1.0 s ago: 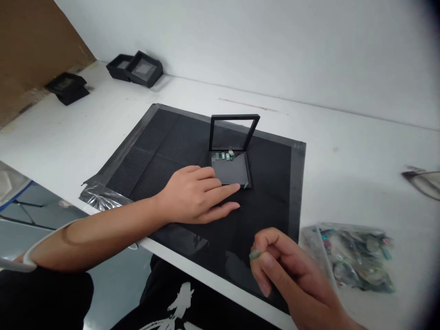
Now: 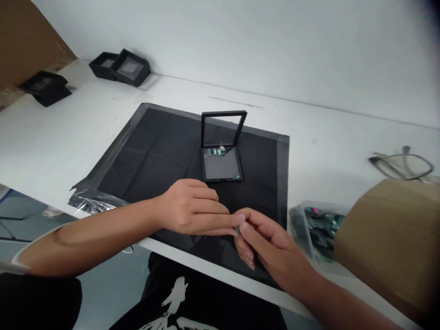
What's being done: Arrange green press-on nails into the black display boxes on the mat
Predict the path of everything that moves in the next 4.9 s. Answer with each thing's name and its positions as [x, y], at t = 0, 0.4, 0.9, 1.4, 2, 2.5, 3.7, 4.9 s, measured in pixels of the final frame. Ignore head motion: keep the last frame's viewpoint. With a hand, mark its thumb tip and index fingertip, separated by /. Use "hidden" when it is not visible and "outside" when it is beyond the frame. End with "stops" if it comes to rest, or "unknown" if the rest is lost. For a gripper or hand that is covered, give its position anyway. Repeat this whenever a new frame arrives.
green press-on nail: [238, 230] [239, 221] [204, 186] hidden hidden hidden hidden hidden
pale green decorated press-on nail: [222, 148] [222, 148] [222, 148] [221, 148] [227, 152] [229, 153] [232, 156] [225, 153]
left hand: [231, 232]/[241, 216] [231, 225]/[236, 219] [201, 183]/[203, 186] [207, 186]/[209, 185] [206, 189]/[207, 190] [206, 190]/[207, 192] stops
right hand: [236, 217]/[233, 229] [240, 218]/[230, 220] [260, 206]/[253, 199] [227, 158]/[224, 145] [229, 158]/[228, 148] [230, 157]/[231, 153] [236, 157]/[236, 157] [232, 155]/[234, 157]

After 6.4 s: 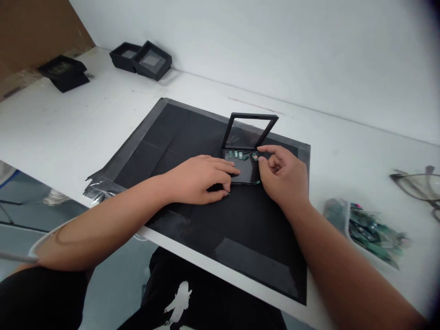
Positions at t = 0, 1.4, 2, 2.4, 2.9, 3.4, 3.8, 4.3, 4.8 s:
left hand: [224, 192]/[224, 195] [224, 193]/[225, 194] [230, 167]/[236, 169] [233, 168]/[238, 172] [236, 176]/[232, 175] [239, 173]/[244, 174] [240, 172]/[255, 171] [231, 172]/[239, 163] [232, 187]/[232, 171]
right hand: [261, 160]/[256, 152] [248, 159]/[250, 150] [256, 157]/[253, 149] [253, 166]/[245, 157] [240, 173]/[236, 165] [239, 176]/[231, 167] [237, 177]/[230, 168] [235, 173]/[230, 168] [234, 173]/[230, 163]

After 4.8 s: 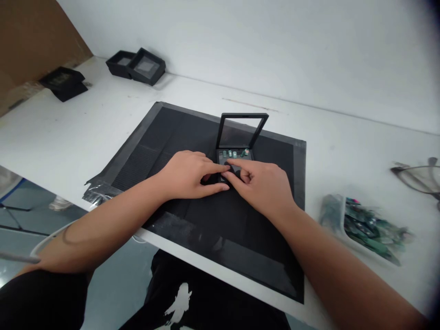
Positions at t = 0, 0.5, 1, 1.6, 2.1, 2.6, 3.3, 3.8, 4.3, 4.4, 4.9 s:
green press-on nail: hidden hidden [250, 176] [244, 173] [242, 169] [242, 167] [241, 170] [238, 168] [235, 167] [232, 165] [231, 161]
left hand: [226, 187]/[227, 171] [227, 189]/[230, 168] [228, 185]/[226, 164] [227, 185]/[227, 164] [227, 185]/[227, 163] [226, 185]/[226, 162] [227, 184]/[225, 162] [227, 185]/[225, 162] [218, 170]/[221, 166] [221, 170]/[220, 168] [228, 173]/[225, 159]
right hand: [228, 172]/[226, 163] [249, 157]/[247, 158] [257, 178]/[252, 168] [246, 173]/[246, 177] [243, 169]/[251, 175] [247, 168]/[246, 171] [249, 176]/[239, 165] [241, 171]/[239, 168] [239, 170]/[234, 165] [237, 167]/[231, 162] [239, 172]/[232, 156]

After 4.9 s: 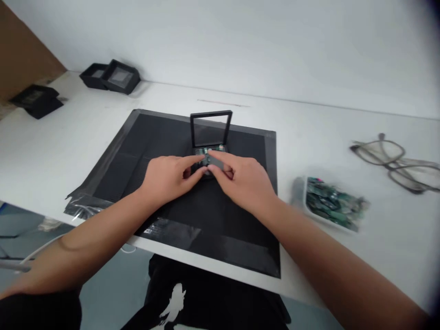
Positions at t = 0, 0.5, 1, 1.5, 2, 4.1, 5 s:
left hand: [204, 170]/[202, 157] [240, 194]/[242, 187] [296, 224]/[320, 208] [292, 225]/[315, 210] [295, 227]/[314, 213] [309, 232]/[340, 252] [316, 242]/[330, 252]
right hand: [213, 167]/[207, 153] [398, 200]/[388, 193] [338, 218]/[329, 216] [344, 212]/[338, 215] [382, 214]/[379, 222] [329, 205]/[339, 195] [315, 248]/[310, 246]

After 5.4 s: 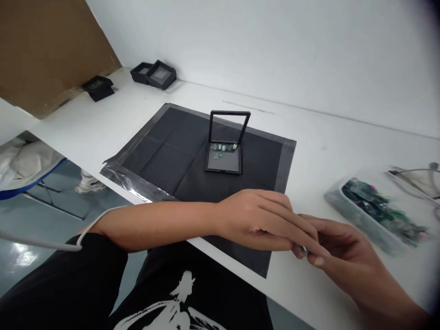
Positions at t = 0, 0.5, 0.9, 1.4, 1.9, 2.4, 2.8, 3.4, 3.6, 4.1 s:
green press-on nail: [304, 249] [306, 248] [297, 236] hidden hidden hidden hidden hidden hidden [240, 194]
left hand: [298, 243]/[309, 258] [299, 242]/[313, 255] [294, 226]/[311, 237] [255, 155]/[277, 147] [222, 122]/[245, 128] [236, 211]/[245, 199] [236, 217]/[235, 204] [231, 203]/[224, 201] [231, 200]/[235, 197] [232, 188]/[234, 180]
right hand: [299, 249]/[293, 240] [300, 243]/[289, 230] [292, 227]/[286, 224] [253, 183]/[252, 183] [216, 197]/[214, 193] [235, 203]/[241, 208] [236, 205]/[235, 201] [228, 208]/[224, 189] [226, 207]/[226, 183] [236, 203]/[243, 167]

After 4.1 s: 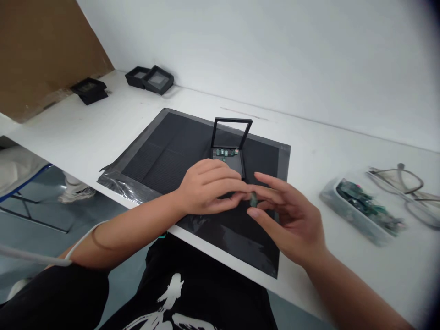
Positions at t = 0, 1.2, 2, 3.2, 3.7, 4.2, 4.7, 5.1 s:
green press-on nail: [254, 200] [246, 213] [246, 208] [244, 203] [244, 202] [243, 202] [244, 200] hidden
left hand: [244, 194]/[248, 187] [244, 209]/[249, 203] [245, 212]/[249, 199] [249, 211]/[248, 196] [249, 208]/[247, 196] [250, 210]/[249, 195] [243, 196]/[245, 195] [248, 202]/[246, 195]
right hand: [249, 208]/[255, 173] [239, 219]/[242, 194] [241, 212]/[241, 191] [239, 205]/[239, 183] [239, 204]/[238, 184] [239, 203]/[238, 183] [243, 201]/[239, 183] [241, 200]/[239, 183]

